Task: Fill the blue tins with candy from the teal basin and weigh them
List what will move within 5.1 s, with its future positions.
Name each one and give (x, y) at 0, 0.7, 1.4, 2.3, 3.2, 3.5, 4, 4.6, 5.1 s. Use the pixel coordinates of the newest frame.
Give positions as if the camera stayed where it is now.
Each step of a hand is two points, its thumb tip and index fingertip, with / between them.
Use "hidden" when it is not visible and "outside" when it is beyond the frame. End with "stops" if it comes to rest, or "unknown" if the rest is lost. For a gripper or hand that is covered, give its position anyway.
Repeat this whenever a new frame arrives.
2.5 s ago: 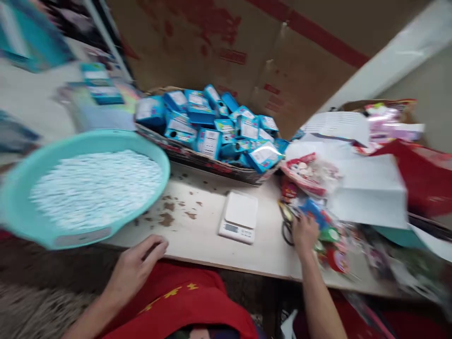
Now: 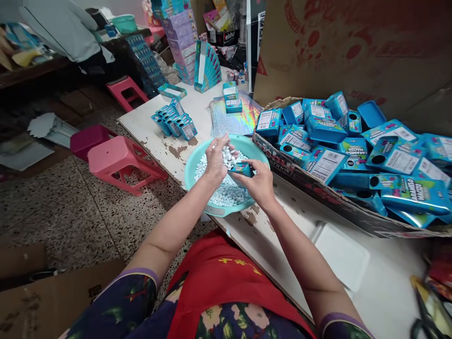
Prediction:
blue candy tin: (241, 169) (240, 172) (243, 173) (262, 167) (240, 172) (242, 175) (241, 176) (250, 176) (249, 171)
left hand: (231, 135)/(227, 142) (234, 140)/(231, 145) (242, 143)/(239, 149) unknown
right hand: (233, 172)/(240, 163) (234, 175)/(242, 163) (237, 176)/(244, 163) (260, 168)/(272, 155) (231, 173)/(238, 164) (230, 174)/(240, 165) (232, 175)/(241, 165) (245, 177)/(253, 164) (248, 173)/(255, 161)

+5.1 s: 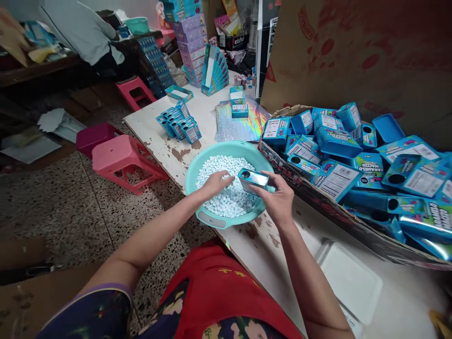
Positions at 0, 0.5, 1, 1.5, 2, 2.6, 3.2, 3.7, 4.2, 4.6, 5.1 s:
blue candy tin: (254, 180) (239, 182) (242, 179) (253, 187) (264, 197) (376, 290) (373, 285) (376, 282) (265, 194) (256, 191) (304, 207)
left hand: (235, 177)/(231, 181) (228, 146)/(224, 153) (236, 145)/(229, 154) (232, 155)/(229, 160) (231, 196)/(229, 187) (233, 192)/(230, 185) (233, 192)/(229, 185) (244, 187)/(241, 180) (240, 172)/(250, 175) (237, 176)/(244, 179) (248, 189)/(247, 182)
right hand: (252, 183)/(261, 171) (234, 186)/(240, 174) (237, 185)/(243, 174) (248, 190)/(257, 178) (265, 205)/(278, 192) (389, 305)/(429, 314) outside (372, 290)/(393, 293) (262, 199)/(259, 188) (261, 195)/(257, 186) (298, 217)/(307, 208)

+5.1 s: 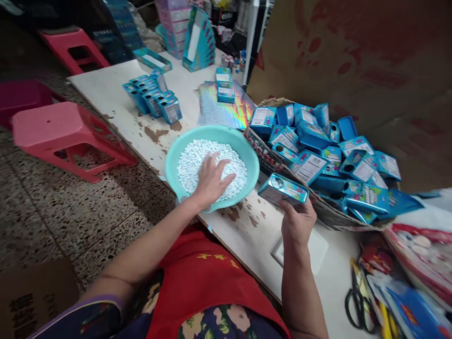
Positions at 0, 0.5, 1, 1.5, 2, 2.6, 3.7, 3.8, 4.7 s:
blue candy tin: (282, 191) (328, 257) (322, 252) (322, 252) (301, 216) (264, 193) (169, 134) (163, 130) (168, 131)
blue candy tin: (285, 155) (285, 155) (285, 155) (285, 155) (285, 155) (285, 155) (288, 155) (284, 155) (254, 175)
left hand: (236, 174)/(235, 168) (238, 202)/(237, 206) (249, 211)/(243, 209) (237, 204)/(234, 199) (252, 177)/(258, 184) (241, 172)/(251, 174) unknown
right hand: (279, 199)/(287, 191) (327, 261)/(335, 261) (364, 294)/(353, 276) (368, 306)/(354, 290) (301, 227)/(313, 218) (267, 200)/(273, 189) (288, 160)/(300, 147) (281, 160)/(291, 151) (260, 172)/(265, 168)

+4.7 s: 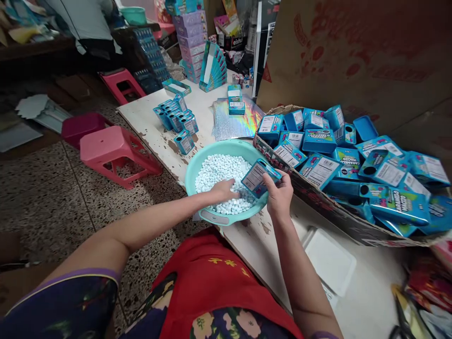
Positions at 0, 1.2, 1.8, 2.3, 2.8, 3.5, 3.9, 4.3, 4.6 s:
blue candy tin: (261, 178) (241, 176) (242, 174) (248, 173) (255, 172) (238, 178) (240, 179) stops
left hand: (243, 195)/(236, 186) (242, 147)/(234, 151) (245, 139)/(236, 147) (237, 137)/(236, 151) unknown
right hand: (265, 174)/(272, 171) (235, 180)/(241, 170) (236, 178)/(241, 167) (243, 178)/(249, 168) (250, 174)/(259, 165) (233, 181)/(237, 172) (234, 181)/(239, 172) (236, 180)/(241, 171) (238, 181)/(243, 170)

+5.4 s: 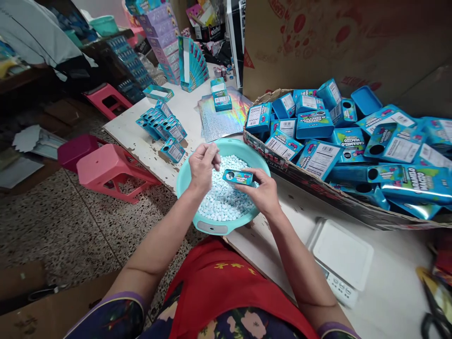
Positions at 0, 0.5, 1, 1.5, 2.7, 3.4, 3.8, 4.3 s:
blue candy tin: (238, 178) (247, 181) (231, 182) (232, 181) (360, 251) (361, 250) (362, 253) (278, 188)
left hand: (218, 148)/(220, 156) (224, 182)/(220, 187) (208, 144)/(210, 162) (218, 149)/(217, 169) (219, 188)/(217, 184) (216, 182)/(214, 180) (217, 185)/(215, 184) (233, 165)/(248, 170)
right hand: (236, 185)/(241, 171) (241, 186)/(248, 172) (223, 188)/(228, 176) (231, 188)/(226, 177) (403, 280)/(416, 269) outside/(444, 311) (391, 281)/(403, 273) (277, 199)/(280, 186)

